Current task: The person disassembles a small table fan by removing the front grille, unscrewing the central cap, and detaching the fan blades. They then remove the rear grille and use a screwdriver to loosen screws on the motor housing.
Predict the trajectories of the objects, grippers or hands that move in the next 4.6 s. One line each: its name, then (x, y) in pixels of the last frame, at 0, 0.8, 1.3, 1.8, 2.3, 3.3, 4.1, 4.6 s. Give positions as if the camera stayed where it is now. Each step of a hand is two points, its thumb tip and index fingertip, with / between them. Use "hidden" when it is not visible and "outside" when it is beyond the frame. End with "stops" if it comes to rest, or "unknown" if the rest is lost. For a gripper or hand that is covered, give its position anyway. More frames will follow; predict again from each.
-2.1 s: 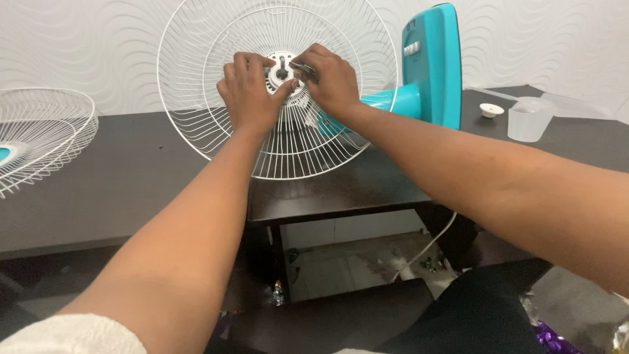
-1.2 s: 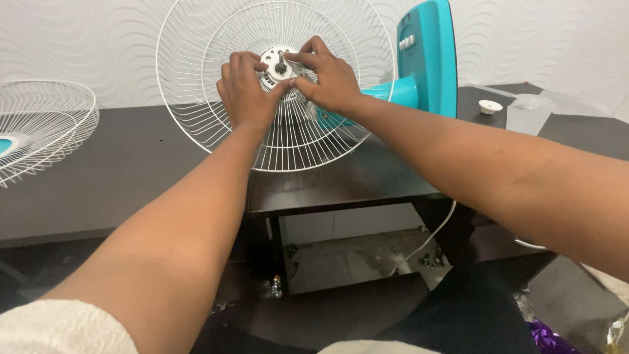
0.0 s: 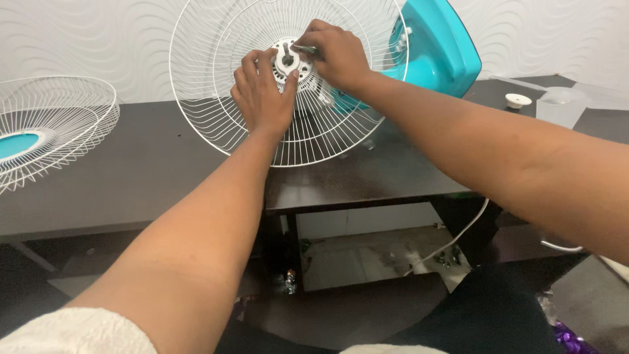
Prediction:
white wire grille with open hub: (288, 63) (296, 63) (302, 57) stops
turquoise fan body with white motor: (398, 77) (413, 87) (416, 85) (394, 99) (395, 100) (410, 97) stops
white plastic ring nut: (287, 62) (297, 65) (305, 57) (304, 59) (301, 57) (301, 62) (309, 55) (305, 55)
small green screwdriver: (306, 49) (319, 54) (307, 42) (309, 50) (317, 48) (333, 58) stops
left hand: (296, 74)/(273, 52) (305, 80)/(280, 67) (318, 128)/(275, 55) (314, 131)/(276, 56) (330, 106)/(280, 50) (318, 77)/(283, 60) (311, 66)/(306, 38) (313, 53)/(295, 27)
right hand: (296, 54)/(294, 46) (304, 77)/(305, 50) (293, 69)/(313, 45) (308, 77)/(296, 46) (314, 68)/(294, 45) (319, 55)/(323, 50) (329, 56)/(321, 45) (328, 58)/(320, 49)

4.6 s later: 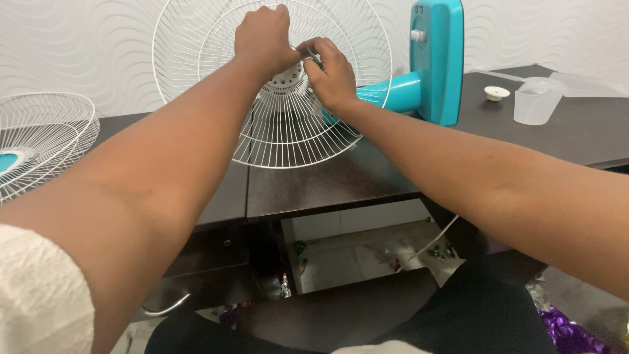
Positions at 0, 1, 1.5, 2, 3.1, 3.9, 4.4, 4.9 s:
turquoise fan body with white motor: (389, 92) (389, 92) (389, 92) (389, 92) (398, 76) (375, 96) (368, 95) (369, 97)
small green screwdriver: (314, 58) (306, 63) (311, 59) (311, 59) (283, 58) (288, 49) (281, 52) (283, 52)
left hand: (296, 56)/(277, 31) (279, 76)/(263, 50) (284, 76)/(266, 61) (295, 59)/(280, 20) (231, 111)/(199, 80) (233, 116)/(204, 84) stops
right hand: (310, 61)/(302, 52) (289, 74)/(296, 58) (304, 61)/(307, 37) (305, 60)/(306, 36) (278, 75)/(277, 47) (289, 73)/(274, 49) (285, 74)/(272, 49) (281, 73)/(284, 43)

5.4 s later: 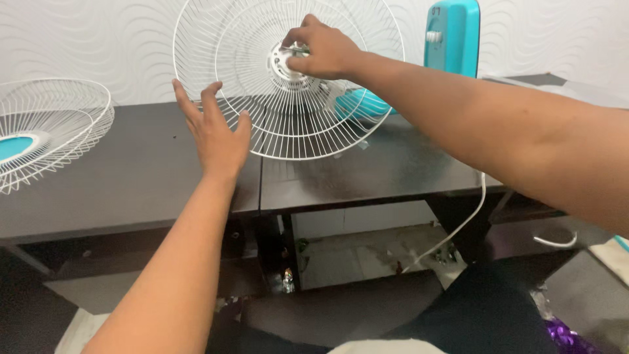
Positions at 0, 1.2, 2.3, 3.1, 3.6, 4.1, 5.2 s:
white wire grille with open hub: (291, 61) (293, 75) (298, 76) (294, 83) (253, 54) (113, 74) outside
turquoise fan body with white motor: (381, 101) (413, 79) (406, 84) (407, 85) (402, 86) (398, 94) (383, 89)
white plastic ring nut: (293, 60) (326, 66) (543, 40) (496, 128) stops
small green screwdriver: (299, 51) (337, 63) (579, 36) (460, 58) (386, 97) (382, 103) hidden
left hand: (246, 118)/(219, 86) (240, 124)/(221, 99) (242, 128)/(226, 106) (195, 128)/(198, 120) (157, 124)/(151, 110) outside outside
right hand: (296, 71)/(286, 49) (319, 83)/(323, 55) (521, 54)/(552, 38) (449, 54)/(447, 50) (378, 86)/(370, 89) (368, 100)/(364, 97) (66, 147)/(29, 113)

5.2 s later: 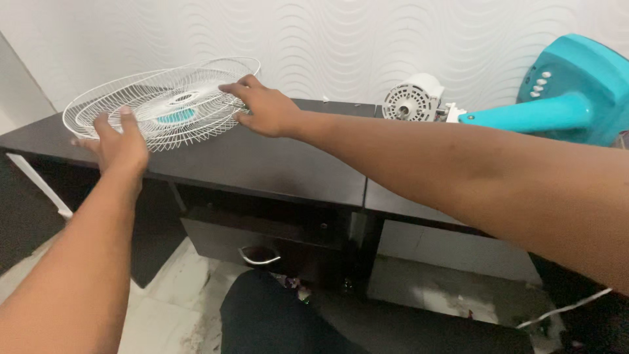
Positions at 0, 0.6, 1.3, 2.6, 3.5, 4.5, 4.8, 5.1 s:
white wire grille with open hub: (177, 99) (179, 94) (187, 100) (206, 100) stops
white plastic ring nut: outside outside outside outside outside outside (478, 124) (384, 124)
white round blade cap: outside outside outside outside outside (611, 108) (473, 135) (383, 133)
small green screwdriver: hidden (219, 89) (298, 104) outside outside outside (498, 128) (421, 127)
left hand: (126, 116)/(100, 112) (176, 132)/(114, 114) (193, 135)/(168, 120) outside (616, 182)/(619, 163) (568, 106)/(564, 104) (474, 124)/(469, 107) (383, 122)/(379, 110)
right hand: (240, 120)/(224, 90) (213, 100)/(214, 94) (292, 114)/(290, 98) outside outside (595, 116)/(615, 106) (460, 148)/(471, 132) (393, 138)/(391, 125)

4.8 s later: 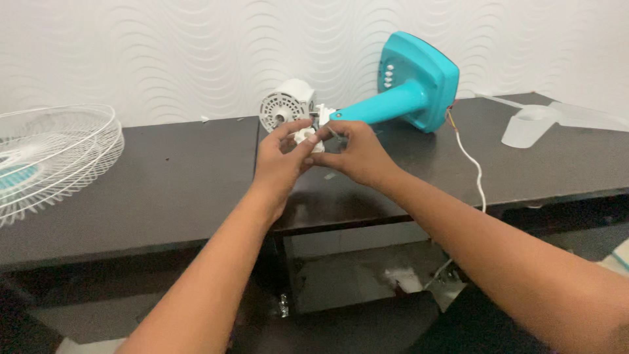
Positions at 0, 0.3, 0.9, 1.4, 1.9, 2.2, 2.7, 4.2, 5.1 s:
white plastic ring nut: (308, 140) (222, 156) hidden hidden (10, 172) (10, 172) (10, 172) (10, 172) hidden
white round blade cap: (316, 147) (233, 162) hidden hidden (31, 173) (31, 173) (31, 173) (31, 173) hidden
translucent fan blades: (539, 115) (539, 115) (539, 115) (539, 115) (539, 115) (539, 115) (530, 118) (224, 78) outside
small green screwdriver: (336, 136) (270, 148) (265, 156) (264, 156) (273, 152) (355, 127) (547, 109) (298, 110) (263, 163)
left hand: (314, 137)/(310, 120) (230, 151)/(227, 138) (47, 148)/(8, 143) (55, 170)/(21, 172) (208, 131)/(193, 111) (290, 145)/(268, 103) (298, 140)/(293, 114) (231, 103)/(237, 105) outside
right hand: (310, 159)/(318, 142) (244, 164)/(241, 150) (237, 170)/(240, 164) (239, 170)/(241, 165) (252, 162)/(253, 161) (338, 130)/(342, 127) (518, 123)/(546, 126) (269, 122)/(274, 117) (239, 179)/(242, 179)

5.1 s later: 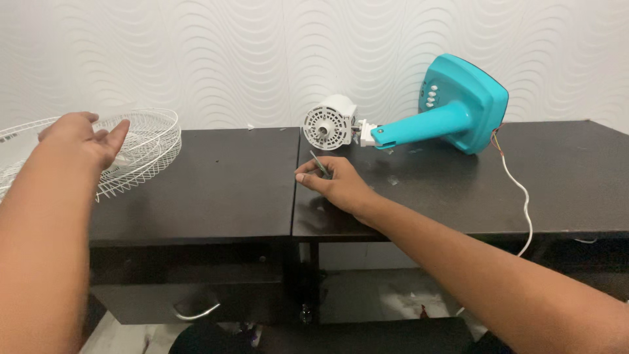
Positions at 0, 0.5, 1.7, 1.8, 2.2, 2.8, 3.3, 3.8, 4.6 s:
turquoise fan body with white motor: (423, 126) (423, 126) (447, 104) (455, 99) (456, 98) (447, 106) (446, 109) (437, 110) (444, 112)
translucent fan blades: (25, 148) (148, 140) stops
small green screwdriver: (320, 165) (325, 165) hidden hidden (403, 101) (393, 98) (380, 118) (379, 127) (393, 129)
left hand: (85, 121)/(87, 125) (134, 87)/(98, 80) (339, 154)/(309, 83) (341, 157)/(313, 78) (358, 148)/(324, 82) (353, 137)/(327, 91) (355, 137)/(331, 92) (353, 133)/(329, 91) (354, 138)/(332, 93)
right hand: (298, 178)/(298, 179) (306, 174)/(304, 174) (385, 134)/(372, 111) (393, 129)/(378, 104) (401, 126)/(387, 98) (396, 118)/(395, 98) (388, 117)/(383, 115) (374, 129)/(377, 122) (383, 130)/(381, 120)

